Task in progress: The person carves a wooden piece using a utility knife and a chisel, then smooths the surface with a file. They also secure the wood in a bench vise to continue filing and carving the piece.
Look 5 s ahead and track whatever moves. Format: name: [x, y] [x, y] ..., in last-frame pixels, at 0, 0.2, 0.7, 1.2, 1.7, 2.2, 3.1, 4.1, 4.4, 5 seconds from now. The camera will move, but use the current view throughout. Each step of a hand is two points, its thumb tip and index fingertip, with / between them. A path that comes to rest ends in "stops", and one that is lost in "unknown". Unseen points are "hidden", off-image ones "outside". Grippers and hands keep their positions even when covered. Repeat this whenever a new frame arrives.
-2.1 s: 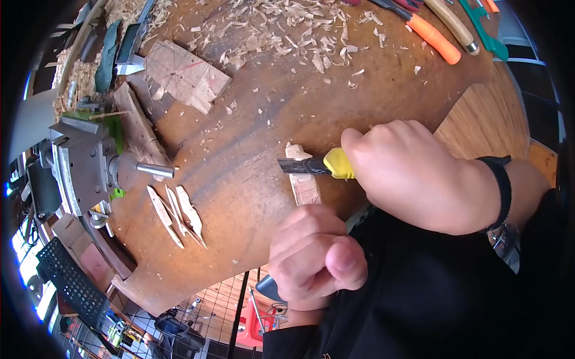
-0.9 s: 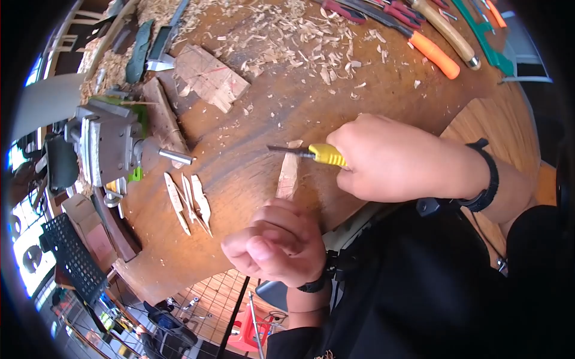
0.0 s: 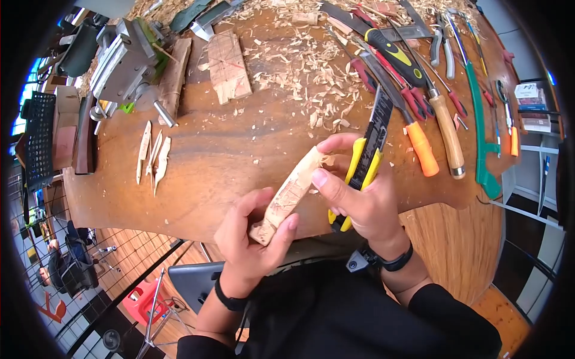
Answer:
small carved wooden piece: [288, 196] [291, 193] [296, 203] [292, 195] [301, 192] [302, 193] [298, 196] [242, 161] [225, 158] [171, 150]
yellow and black utility knife: [362, 168] [366, 163] [359, 162] [359, 162] [370, 164] [370, 165] [368, 164] [373, 162] [368, 165] [364, 167]
left hand: [292, 217]/[265, 192] [293, 211]/[266, 190] [293, 224]/[269, 203] [290, 224]/[265, 211] [296, 228]/[272, 221] [299, 228]/[273, 222] [293, 232]/[269, 221] [233, 195]/[228, 188] [210, 196]/[215, 185] [175, 187]/[186, 151]
right hand: [315, 177]/[320, 146] [318, 172]/[319, 148] [321, 158]/[318, 151] [326, 159]/[321, 150] [337, 159]/[328, 144] [335, 162]/[327, 145] [329, 163]/[329, 148] [333, 160]/[337, 146] [330, 164]/[334, 133] [332, 163]/[332, 140]

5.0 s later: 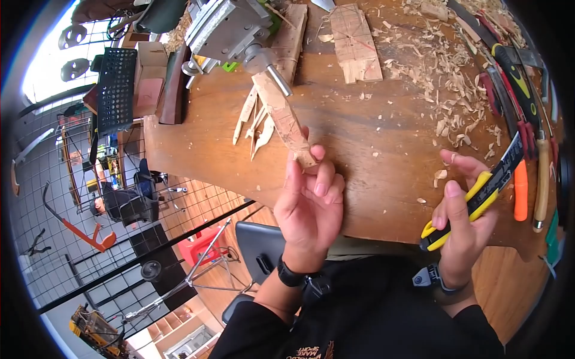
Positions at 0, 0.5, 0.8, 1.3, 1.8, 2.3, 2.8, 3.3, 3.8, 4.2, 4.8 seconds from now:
small carved wooden piece: [284, 121] [305, 116] [375, 157] [378, 208] [374, 219] [366, 223] [370, 226] [375, 222] [368, 225] [369, 224] [368, 229]
yellow and black utility knife: [477, 197] [474, 196] [469, 211] [423, 227] [399, 237] [398, 242] [405, 264] [405, 251] [400, 264] [396, 260] [399, 267]
left hand: [283, 162]/[301, 126] [301, 172]/[310, 133] [354, 194]/[345, 164] [366, 268]/[364, 214] [343, 284]/[347, 244] [298, 283]/[329, 266] [305, 290]/[348, 277] [320, 286]/[357, 275] [342, 277]/[348, 276] [312, 282]/[347, 274] [327, 290]/[350, 278]
right hand: [452, 183]/[455, 158] [452, 180]/[453, 155] [468, 192]/[449, 168] [402, 229]/[416, 221] [377, 242]/[408, 238] [378, 253]/[405, 240] [392, 271]/[413, 262] [397, 258]/[413, 255] [389, 270]/[408, 264] [397, 271]/[407, 259] [399, 279]/[409, 268]

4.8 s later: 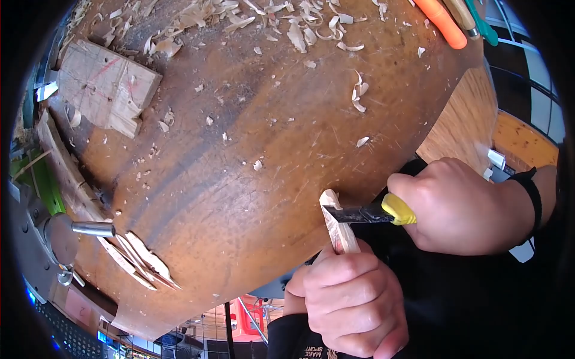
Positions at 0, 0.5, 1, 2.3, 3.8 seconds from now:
small carved wooden piece: [345, 245] [349, 243] [347, 243] [356, 242] [271, 320]
yellow and black utility knife: [401, 211] [373, 201] [387, 201] [373, 196] [382, 183]
left hand: [386, 356]/[385, 303] [391, 350]/[384, 302] [391, 349]/[385, 304] [393, 342]/[384, 300] outside
right hand: [412, 219]/[411, 202] [399, 210]/[395, 196] [405, 211]/[403, 197] [400, 204]/[399, 195] [346, 245]/[353, 213]

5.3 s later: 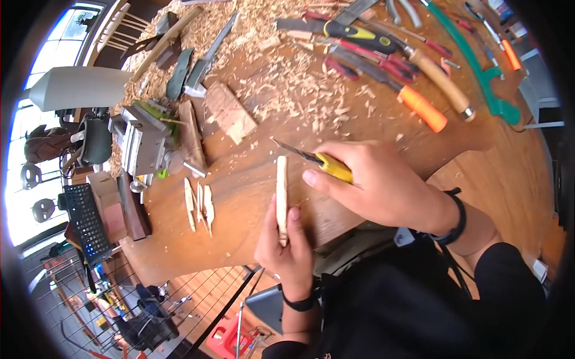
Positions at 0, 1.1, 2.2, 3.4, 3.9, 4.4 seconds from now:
small carved wooden piece: [282, 199] [292, 190] [285, 191] [269, 163] [289, 165] [280, 189]
yellow and black utility knife: [336, 168] [333, 189] [326, 183] [310, 149] [328, 145] [321, 174]
left hand: [290, 208]/[276, 197] [277, 227]/[297, 224] [247, 237]/[286, 249] [258, 187]/[243, 162] [297, 179]/[309, 158] [266, 201]/[299, 191]
right hand: [316, 175]/[323, 163] [316, 202]/[352, 196] [333, 204]/[349, 195] [267, 138]/[275, 139] [283, 149]/[282, 137] [284, 201]/[305, 167]

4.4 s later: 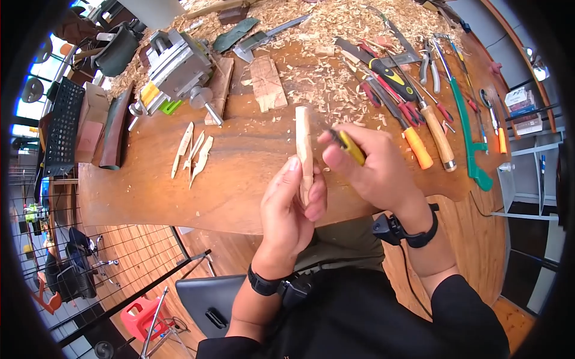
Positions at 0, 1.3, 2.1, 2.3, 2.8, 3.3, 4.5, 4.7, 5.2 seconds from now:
small carved wooden piece: [305, 153] [308, 171] [306, 181] [313, 172] [306, 167] [297, 154] [288, 168] stops
yellow and black utility knife: [350, 148] [361, 176] [365, 178] [361, 183] [350, 164] [345, 139] [331, 157] stops
left hand: [288, 158]/[319, 161] [303, 191]/[317, 176] [317, 186]/[326, 185] [308, 186]/[324, 179] [309, 165]/[334, 187] [299, 148]/[314, 178] [299, 159]/[305, 172] [302, 158]/[308, 173] [304, 155]/[305, 182]
right hand: [323, 151]/[330, 145] [328, 202]/[369, 164] [335, 199]/[370, 163] [335, 206]/[369, 170] [336, 187]/[369, 161] [332, 141]/[368, 131] [343, 151]/[342, 149] [343, 153]/[342, 152] [343, 156]/[342, 155]

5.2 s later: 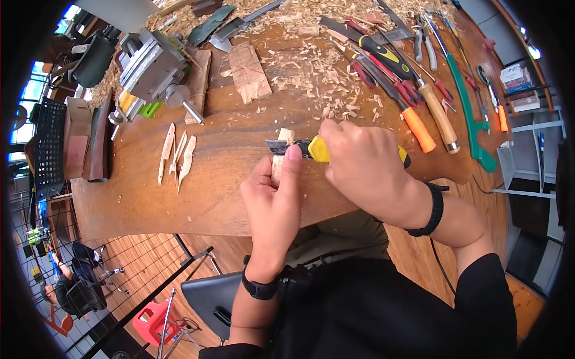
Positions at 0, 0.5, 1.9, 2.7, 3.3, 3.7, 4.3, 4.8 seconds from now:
yellow and black utility knife: [325, 149] [321, 151] [338, 138] [321, 148] [325, 124] [332, 127] [325, 168] [320, 168]
left hand: [294, 148]/[297, 177] [288, 148]/[298, 168] [274, 149]/[292, 165] [260, 153]/[291, 164] [272, 158]/[298, 163] [292, 165]/[294, 151] [281, 166]/[296, 165] [286, 162]/[290, 171]
right hand: [337, 144]/[337, 144] [304, 161]/[328, 146] [323, 142]/[338, 136] [295, 163]/[321, 148] [297, 138]/[303, 137] [311, 141]/[318, 132] [300, 184]/[329, 167] [295, 182]/[327, 169]

